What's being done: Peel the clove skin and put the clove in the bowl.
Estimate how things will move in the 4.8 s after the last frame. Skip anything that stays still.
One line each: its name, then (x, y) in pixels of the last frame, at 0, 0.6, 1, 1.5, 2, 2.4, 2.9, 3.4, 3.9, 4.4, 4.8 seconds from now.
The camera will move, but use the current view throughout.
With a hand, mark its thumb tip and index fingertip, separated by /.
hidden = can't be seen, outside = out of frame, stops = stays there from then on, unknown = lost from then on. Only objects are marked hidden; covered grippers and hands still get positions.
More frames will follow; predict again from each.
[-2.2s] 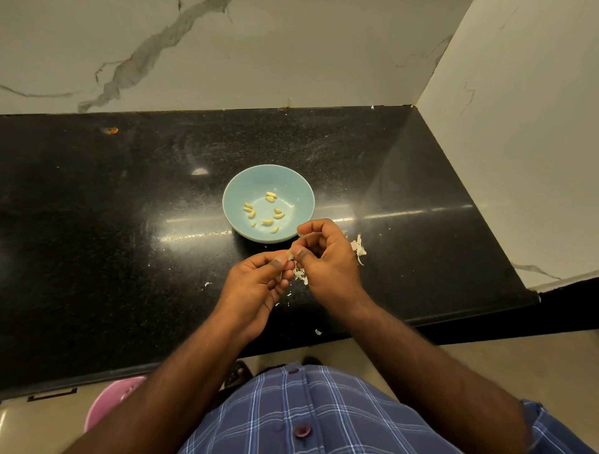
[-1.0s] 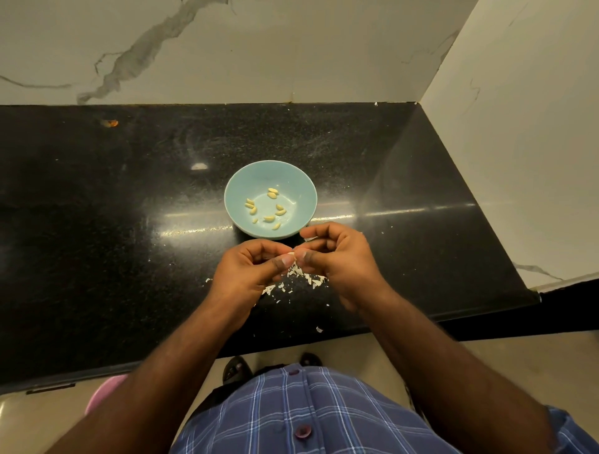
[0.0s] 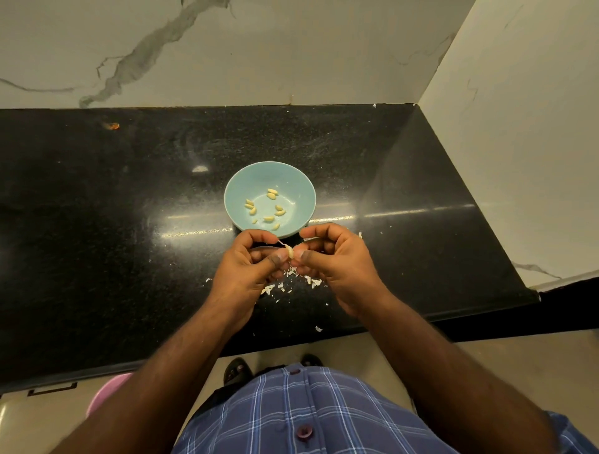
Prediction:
left hand: (285, 256)/(282, 243) (281, 253)/(283, 247) (286, 254)/(290, 247) (289, 250)/(293, 248) (291, 254)/(292, 246) (287, 247)/(289, 245) (294, 244)/(292, 243) (291, 248)/(292, 244) (292, 255)/(295, 247) (286, 248)/(288, 246) (285, 250)/(288, 242)
right hand: (298, 255)/(302, 235) (316, 254)/(317, 237) (300, 250)/(300, 240) (297, 247)/(300, 249) (303, 256)/(299, 252) (297, 248)/(293, 245) (295, 245)/(295, 243) (296, 247)/(298, 243) (302, 254)/(299, 252) (303, 247)/(302, 248) (313, 249)/(308, 237)

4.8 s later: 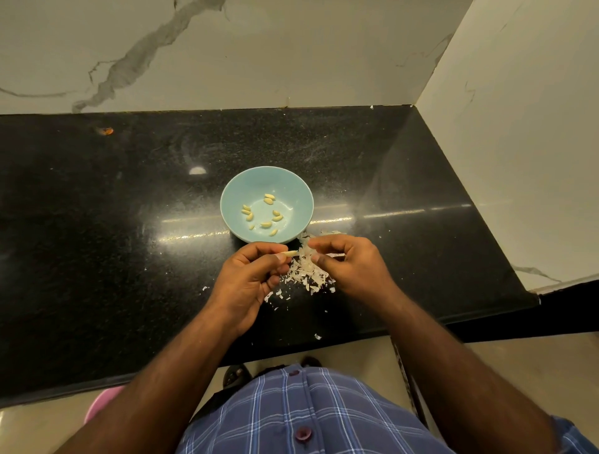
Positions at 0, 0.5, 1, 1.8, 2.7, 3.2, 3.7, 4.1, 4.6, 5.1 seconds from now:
plump garlic clove: (289, 254) (289, 260) (292, 260) (286, 260) (287, 264) (289, 261) (283, 228) (278, 232) stops
left hand: (283, 258)/(286, 250) (284, 258)/(279, 250) (289, 259)/(289, 254) (283, 258)/(287, 250) (286, 266)/(288, 261) (284, 264)/(282, 261) (268, 278)/(275, 271) (280, 293)/(289, 287) (241, 282)/(245, 274) (221, 288)/(223, 278)
right hand: (311, 257)/(306, 244) (287, 272)/(286, 239) (289, 271)/(295, 260) (303, 256)/(298, 245) (312, 242)/(304, 252) (291, 260)/(293, 245) (292, 233)/(293, 221) (315, 303)/(313, 310) (293, 310)/(287, 298) (274, 297)/(267, 280)

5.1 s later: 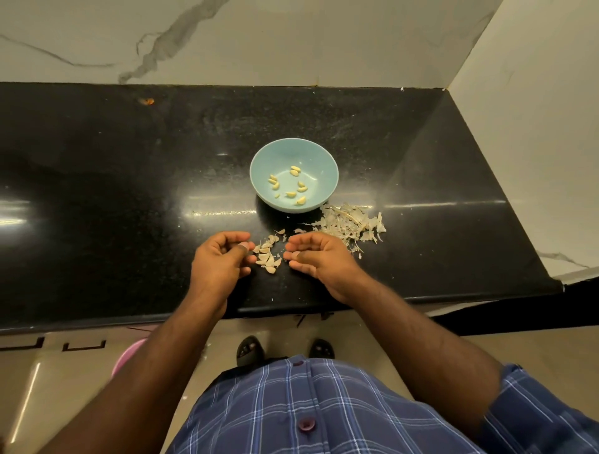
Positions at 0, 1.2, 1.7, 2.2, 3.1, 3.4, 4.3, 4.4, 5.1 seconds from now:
small garlic clove: hidden (290, 233) (315, 225) (318, 217) (319, 212) (318, 213) (315, 218) (316, 218) (311, 223)
left hand: (247, 245)/(249, 236) (289, 234)/(292, 231) (314, 229)/(319, 229) (319, 216)/(325, 214) (317, 212)/(318, 213) (316, 213)/(317, 213) (309, 218)/(314, 215) (310, 220)/(315, 216) (309, 224)/(317, 215)
right hand: (295, 259)/(290, 243) (294, 234)/(291, 227) (317, 227)/(321, 218) (322, 218)/(324, 205) (322, 214)/(318, 206) (321, 218)/(317, 206) (317, 223)/(324, 210) (319, 225)/(326, 212) (318, 230)/(323, 215)

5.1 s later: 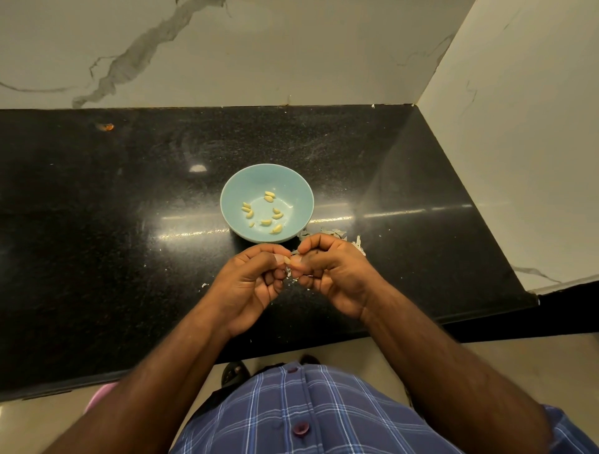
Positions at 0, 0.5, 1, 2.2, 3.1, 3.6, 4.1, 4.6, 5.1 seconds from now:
right hand: (295, 267)/(300, 252) (299, 259)/(303, 250) (303, 262)/(304, 250) (302, 258)/(303, 248) (302, 260)/(299, 253) (305, 261)/(299, 253) (297, 263)/(299, 248) (298, 265)/(299, 247) (308, 265)/(303, 243)

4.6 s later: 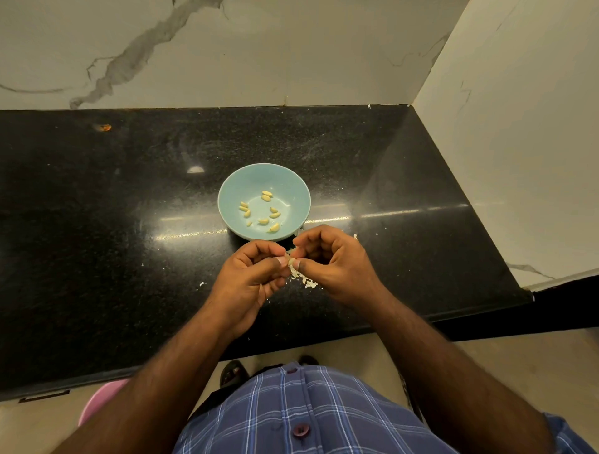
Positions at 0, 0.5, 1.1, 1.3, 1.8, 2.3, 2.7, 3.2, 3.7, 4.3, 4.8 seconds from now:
small garlic clove: (288, 260) (287, 260) (292, 260) (290, 261) (282, 214) (268, 226) stops
pale garlic clove: hidden hidden hidden hidden hidden hidden (252, 279) (244, 277) (250, 261) (280, 249) (290, 253)
left hand: (286, 263)/(285, 254) (282, 259)/(292, 253) (287, 260)/(292, 261) (289, 260)/(294, 265) (234, 262)/(242, 258) (228, 279)/(230, 270) (224, 274)/(225, 266) (234, 273)/(238, 270) (241, 260)/(246, 256) (272, 250)/(276, 244) (286, 251)/(287, 245)
right hand: (295, 263)/(296, 244) (305, 263)/(300, 241) (303, 253)/(296, 239) (293, 261)/(290, 252) (287, 212)/(282, 203) (254, 274)/(242, 260) (252, 277)/(247, 269) (245, 278)/(244, 267) (251, 265)/(251, 255) (284, 253)/(282, 240) (289, 256)/(292, 250)

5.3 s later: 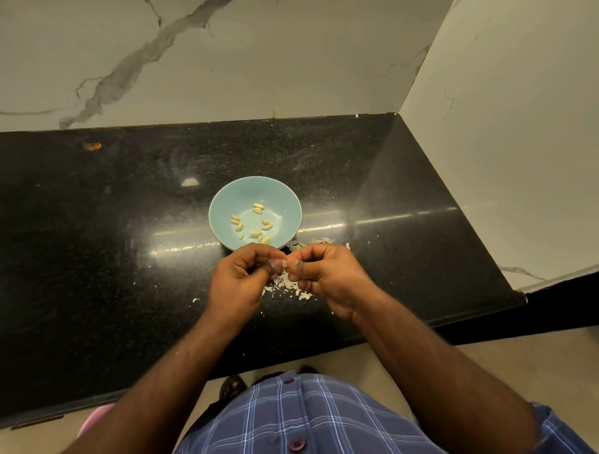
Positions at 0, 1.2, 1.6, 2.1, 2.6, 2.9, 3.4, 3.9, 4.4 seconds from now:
right hand: (287, 265)/(288, 265) (291, 262)/(283, 253) (284, 265)/(282, 254) (285, 263)/(280, 252) (288, 262)/(284, 256) (289, 265)/(287, 258) (301, 258)/(298, 255) (294, 255)/(290, 245) (289, 259)/(286, 243)

